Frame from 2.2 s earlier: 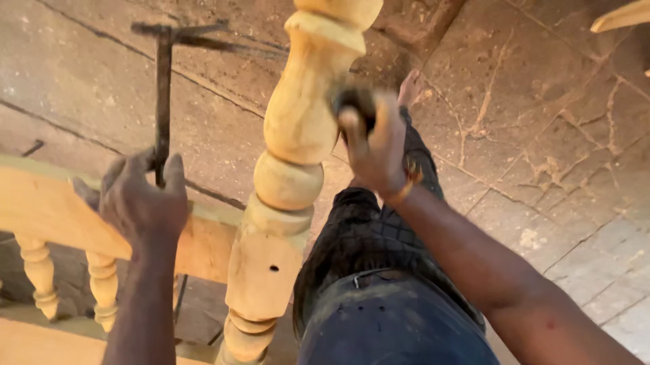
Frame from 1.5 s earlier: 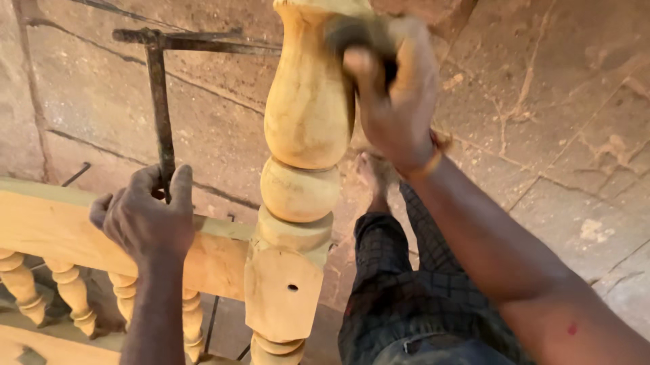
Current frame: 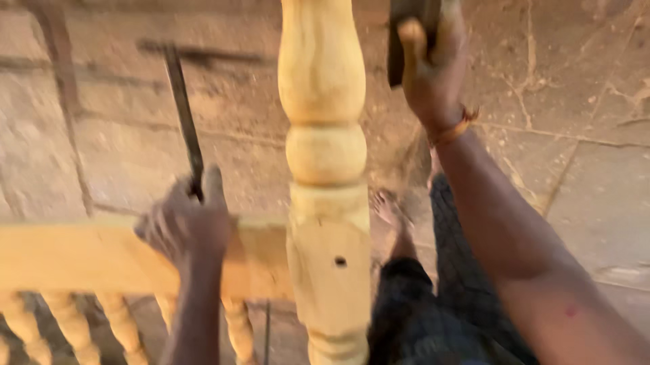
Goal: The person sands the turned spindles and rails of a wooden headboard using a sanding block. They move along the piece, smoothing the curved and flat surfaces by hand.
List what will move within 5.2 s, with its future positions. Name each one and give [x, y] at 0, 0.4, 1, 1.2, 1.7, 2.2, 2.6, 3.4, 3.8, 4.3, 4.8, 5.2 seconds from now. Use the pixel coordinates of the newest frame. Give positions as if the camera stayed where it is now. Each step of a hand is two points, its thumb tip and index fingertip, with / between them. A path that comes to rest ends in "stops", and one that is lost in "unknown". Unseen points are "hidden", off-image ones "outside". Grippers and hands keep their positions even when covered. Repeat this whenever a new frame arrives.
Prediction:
dark folded sandpaper: [411, 30] [386, 52] [339, 91] [281, 95] [306, 81] [381, 92] [348, 99] [288, 65] [385, 100] [398, 107] [391, 92] [400, 87]
left hand: [217, 175]/[202, 187] [223, 164]/[208, 175] [239, 151]/[225, 169] [230, 148]/[214, 160] [226, 143]/[217, 167] [216, 143]/[206, 155] [208, 143]/[201, 158] [208, 138]/[202, 155] [201, 148]/[194, 146] [209, 159]/[204, 167] [209, 146]/[203, 154] [212, 126]/[206, 145]
right hand: [400, 29]/[402, 25] outside [315, 96]/[341, 84] [314, 93]/[331, 79] [327, 100]/[337, 83] [356, 101]/[372, 89] [313, 115]/[339, 102] [286, 91]/[308, 65] [350, 107]/[388, 94] [372, 108]/[382, 98] [377, 90]/[382, 85] [389, 76]/[396, 76]

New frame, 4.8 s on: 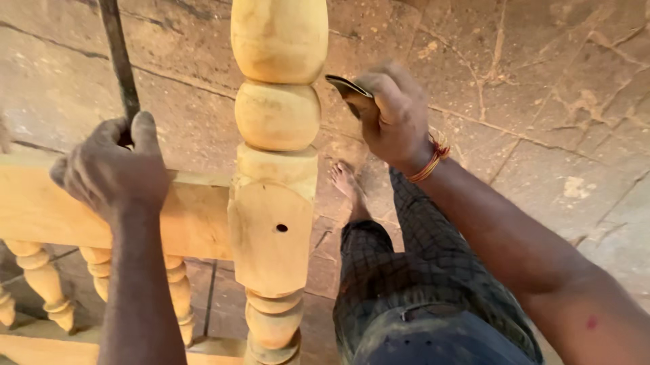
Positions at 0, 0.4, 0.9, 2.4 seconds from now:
dark folded sandpaper: [352, 93] [358, 88] [346, 120] [159, 301]
left hand: [140, 121]/[130, 129] [147, 98]/[136, 119] [131, 78]/[123, 102] [258, 315]/[205, 310]
right hand: [339, 88]/[345, 85] [349, 75]/[355, 77] [337, 140]/[332, 121] [179, 302]/[156, 302]

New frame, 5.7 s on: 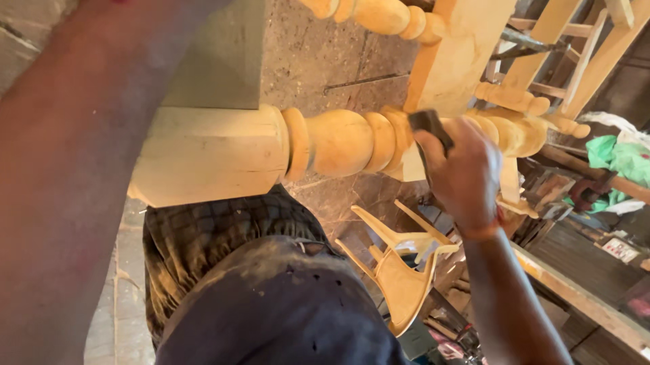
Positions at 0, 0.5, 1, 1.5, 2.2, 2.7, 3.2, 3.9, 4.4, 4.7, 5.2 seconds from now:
dark folded sandpaper: [431, 130] [444, 123] [416, 107] [414, 119] [410, 137] [421, 125] hidden hidden hidden hidden hidden
right hand: [415, 131]/[438, 137] [431, 123]/[449, 119] [416, 122]/[429, 117] [434, 138]/[433, 136] [420, 147]/[430, 138] [416, 132]/[421, 129] [437, 140]/[435, 140] [400, 138]/[397, 140] [374, 169]/[420, 116] [401, 173]/[417, 113] [397, 164]/[404, 107]

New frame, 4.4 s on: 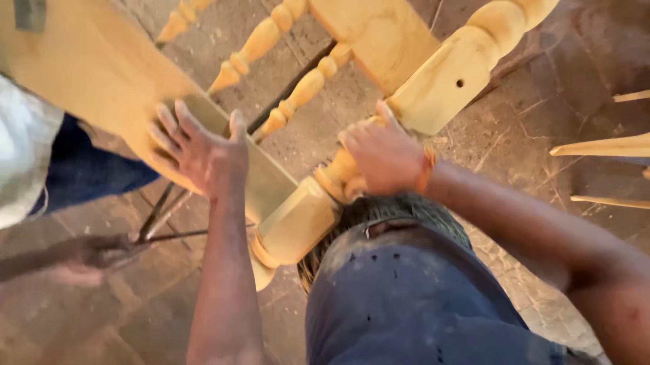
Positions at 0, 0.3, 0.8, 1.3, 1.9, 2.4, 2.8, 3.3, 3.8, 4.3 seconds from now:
dark folded sandpaper: hidden hidden hidden hidden hidden hidden [396, 48] [392, 105] [388, 120] hidden
left hand: [242, 119]/[177, 104] [235, 123]/[170, 110] [234, 121]/[170, 110] [232, 125]/[169, 110] [247, 104]/[181, 83] [237, 87]/[175, 71] [379, 64]/[364, 54] [358, 104]/[340, 100] [364, 93]/[353, 85] [411, 112]/[365, 81]
right hand: [359, 193]/[351, 139] [373, 181]/[346, 142] [372, 173]/[346, 141] [375, 144]/[355, 124] [385, 144]/[384, 136] [384, 123]/[373, 111] [424, 70]/[417, 24] [444, 96]/[421, 66] [453, 5]/[451, 1] [449, 5]/[449, 2]

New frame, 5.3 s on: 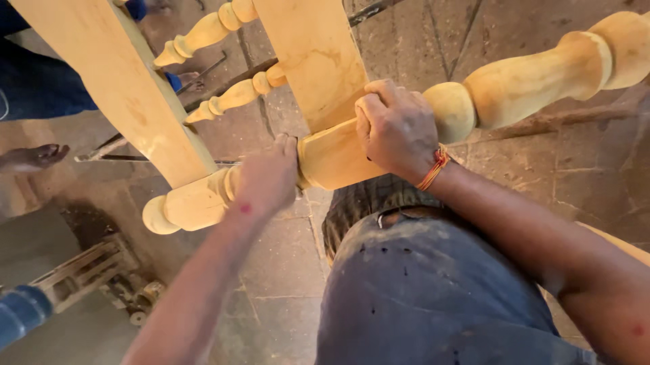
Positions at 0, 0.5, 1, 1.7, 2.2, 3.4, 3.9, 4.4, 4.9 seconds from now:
dark folded sandpaper: hidden hidden hidden hidden [260, 174] [276, 178] [289, 181] [280, 184] [260, 193]
left hand: [285, 177]/[290, 140] [280, 182]/[283, 147] [283, 171]/[280, 133] [256, 206]/[257, 164] [270, 189]/[270, 146] [275, 189]/[271, 149] [287, 211]/[271, 175] [291, 208]/[274, 158] [289, 209]/[252, 152]
right hand: [358, 112]/[361, 108] [353, 111]/[357, 108] [350, 110]/[355, 108] [352, 110]/[357, 108] [353, 107]/[357, 105] [359, 110]/[362, 110] [369, 109]/[369, 110] stops

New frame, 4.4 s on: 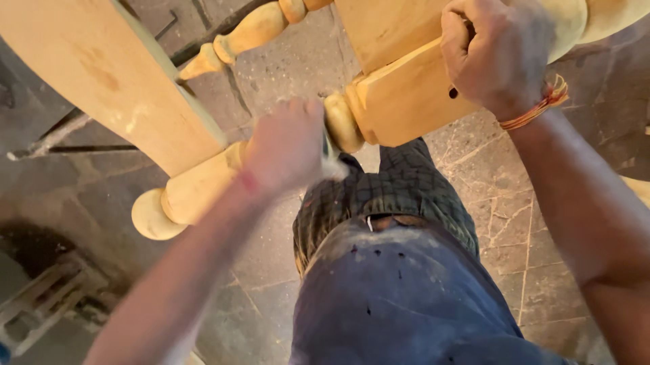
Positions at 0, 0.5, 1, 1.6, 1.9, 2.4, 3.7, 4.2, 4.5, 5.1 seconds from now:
dark folded sandpaper: [326, 144] [309, 157] [303, 165] [289, 161] [287, 156] [283, 157] [273, 126] [251, 129] [277, 138] hidden
left hand: [344, 173]/[314, 111] [346, 174]/[296, 102] [315, 171]/[277, 123] [286, 192]/[265, 150] [280, 178]/[267, 133] [291, 187]/[266, 146] [304, 153]/[261, 126] [277, 156]/[236, 119] [300, 169]/[265, 120] [331, 166]/[276, 110]
right hand: [467, 23]/[460, 26] [469, 21]/[465, 25] [470, 14]/[463, 18] [463, 15]/[461, 19] [457, 14]/[459, 20] [444, 20]/[453, 26] [446, 2]/[452, 6] unknown

